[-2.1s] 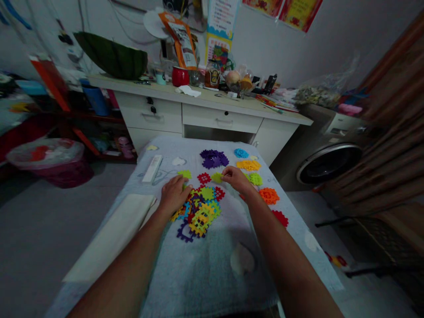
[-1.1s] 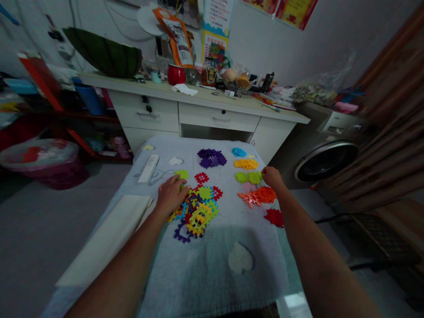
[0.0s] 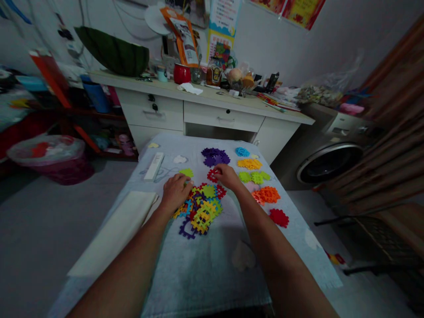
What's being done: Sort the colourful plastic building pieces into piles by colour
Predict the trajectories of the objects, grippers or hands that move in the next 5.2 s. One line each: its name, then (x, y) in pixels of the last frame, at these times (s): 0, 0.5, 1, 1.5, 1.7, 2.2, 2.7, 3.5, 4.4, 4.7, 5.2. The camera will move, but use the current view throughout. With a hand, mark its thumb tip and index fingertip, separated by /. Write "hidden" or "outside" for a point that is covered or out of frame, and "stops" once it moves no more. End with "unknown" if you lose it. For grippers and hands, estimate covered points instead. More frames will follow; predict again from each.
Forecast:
red square plastic piece: (214, 175) (269, 194) (276, 215) hidden hidden hidden hidden hidden hidden hidden hidden
lime green plastic piece: (209, 191) (209, 191) (209, 191) (209, 191) (209, 191) (211, 190) (220, 186) (246, 176) hidden hidden hidden
lime green plastic piece: (187, 173) (187, 173) (187, 173) (187, 173) (187, 173) (189, 175) (196, 183) (194, 187) (198, 186) (225, 176) (266, 171)
left hand: (191, 182)/(191, 181) (191, 183)/(190, 181) (190, 182)/(190, 179) (181, 177)/(184, 172) (181, 178)/(185, 171) (190, 180)/(189, 171) (194, 184)/(200, 175) (190, 201)/(186, 189) (193, 203)/(191, 190) (194, 203)/(192, 192) (194, 203)/(193, 193)
right hand: (217, 176)/(213, 171) (273, 197)/(270, 192) (278, 215)/(276, 212) (221, 204)/(218, 197) (213, 195)/(213, 184) (215, 196)/(213, 183) (228, 187)/(226, 182) (246, 174)/(244, 171) (205, 185)/(201, 179) (230, 176)/(228, 171) (272, 174)/(270, 170)

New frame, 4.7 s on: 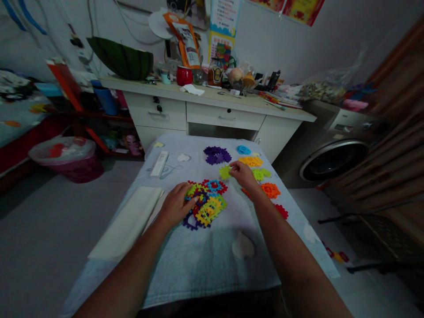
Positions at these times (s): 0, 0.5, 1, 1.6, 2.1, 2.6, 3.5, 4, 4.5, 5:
lime green plastic piece: (226, 172) (266, 168) (266, 172) hidden hidden hidden hidden hidden hidden hidden
light blue plastic frame piece: (214, 185) (214, 185) (214, 185) (214, 188) (215, 188) (224, 186) (227, 175) (253, 146) (250, 149) (246, 150)
right hand: (231, 172)/(229, 168) (272, 171)/(270, 168) (272, 171)/(270, 168) (219, 194)/(215, 187) (219, 190)/(216, 188) (231, 180)/(228, 184) (233, 175)/(232, 172) (255, 148)/(256, 146) (250, 143)/(252, 141) (249, 149)/(247, 147)

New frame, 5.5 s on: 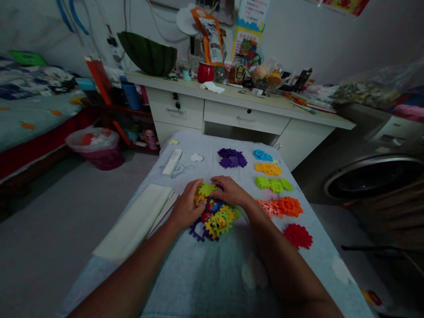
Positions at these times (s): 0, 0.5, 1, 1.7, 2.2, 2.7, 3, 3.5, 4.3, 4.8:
lime green plastic piece: (207, 189) (217, 183) (278, 181) (288, 186) (288, 186) hidden hidden hidden hidden hidden
lime green plastic frame piece: hidden (219, 192) (219, 192) (219, 192) (218, 191) (262, 169) (287, 181) (276, 185) stops
left hand: (204, 201)/(204, 181) (205, 202)/(206, 183) (206, 202)/(208, 189) stops
right hand: (212, 195)/(210, 183) (223, 182)/(221, 177) (284, 179)/(281, 176) (250, 179)/(246, 174) (218, 198)/(211, 186) (265, 173)/(261, 171) (292, 181)/(290, 178) (281, 189)/(280, 184) (274, 186)/(277, 181) (272, 184)/(275, 180)

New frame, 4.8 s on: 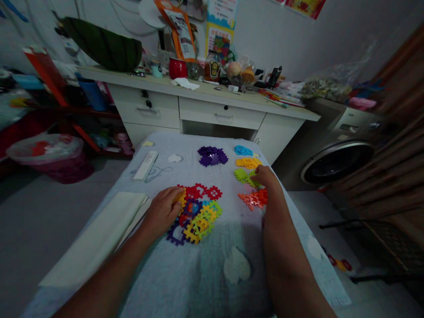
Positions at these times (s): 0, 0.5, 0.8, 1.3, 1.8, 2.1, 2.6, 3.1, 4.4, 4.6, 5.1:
red square plastic piece: (214, 193) (214, 193) (211, 191) (225, 188) (266, 208) (270, 219) hidden hidden hidden hidden hidden
yellow plastic frame piece: (201, 221) (201, 221) (201, 221) (201, 221) (201, 221) (201, 221) (201, 221) (205, 211) (244, 164) stops
right hand: (252, 177)/(256, 173) (240, 177)/(240, 173) (214, 198)/(211, 188) (230, 184)/(227, 184) (269, 206)/(267, 206) (272, 212)/(268, 211) (219, 218)/(218, 207) (206, 219)/(204, 204) (245, 173)/(243, 166) (222, 187)/(220, 183) (207, 213)/(206, 203)

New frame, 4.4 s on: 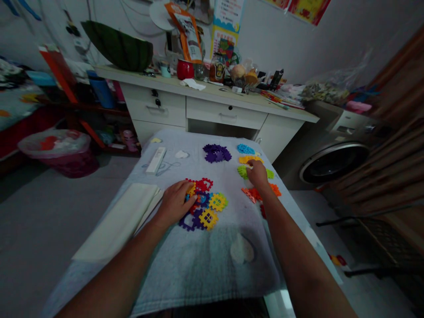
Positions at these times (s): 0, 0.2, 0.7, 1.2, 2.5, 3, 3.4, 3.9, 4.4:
yellow plastic frame piece: (217, 202) (217, 202) (217, 202) (222, 200) (259, 161) (254, 161) (254, 161) (254, 161) hidden
lime green window piece: (222, 200) (222, 200) (222, 200) (222, 200) (222, 200) (222, 200) (220, 200) (223, 196) (244, 176)
right hand: (248, 169)/(246, 163) (227, 181)/(225, 178) (214, 204)/(213, 195) (221, 197)/(223, 194) (259, 158)/(261, 157) (232, 174)/(231, 171) (218, 211)/(213, 192) (219, 204)/(218, 189) (239, 181)/(238, 169)

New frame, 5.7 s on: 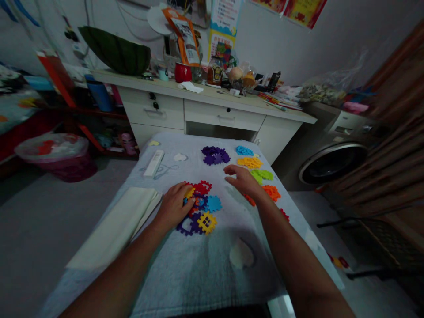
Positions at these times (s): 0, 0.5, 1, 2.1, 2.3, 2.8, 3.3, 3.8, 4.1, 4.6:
red plastic frame piece: (205, 187) (204, 187) (205, 186) (218, 185) (222, 186) (262, 195) (268, 214) hidden hidden hidden
right hand: (227, 178)/(223, 172) (204, 193)/(200, 184) (209, 189)/(206, 181) (220, 183)/(216, 180) (227, 183)/(225, 180) (264, 196)/(262, 194) (270, 209)/(268, 212) (213, 198)/(210, 189) (204, 193)/(203, 181) (215, 183)/(214, 180)

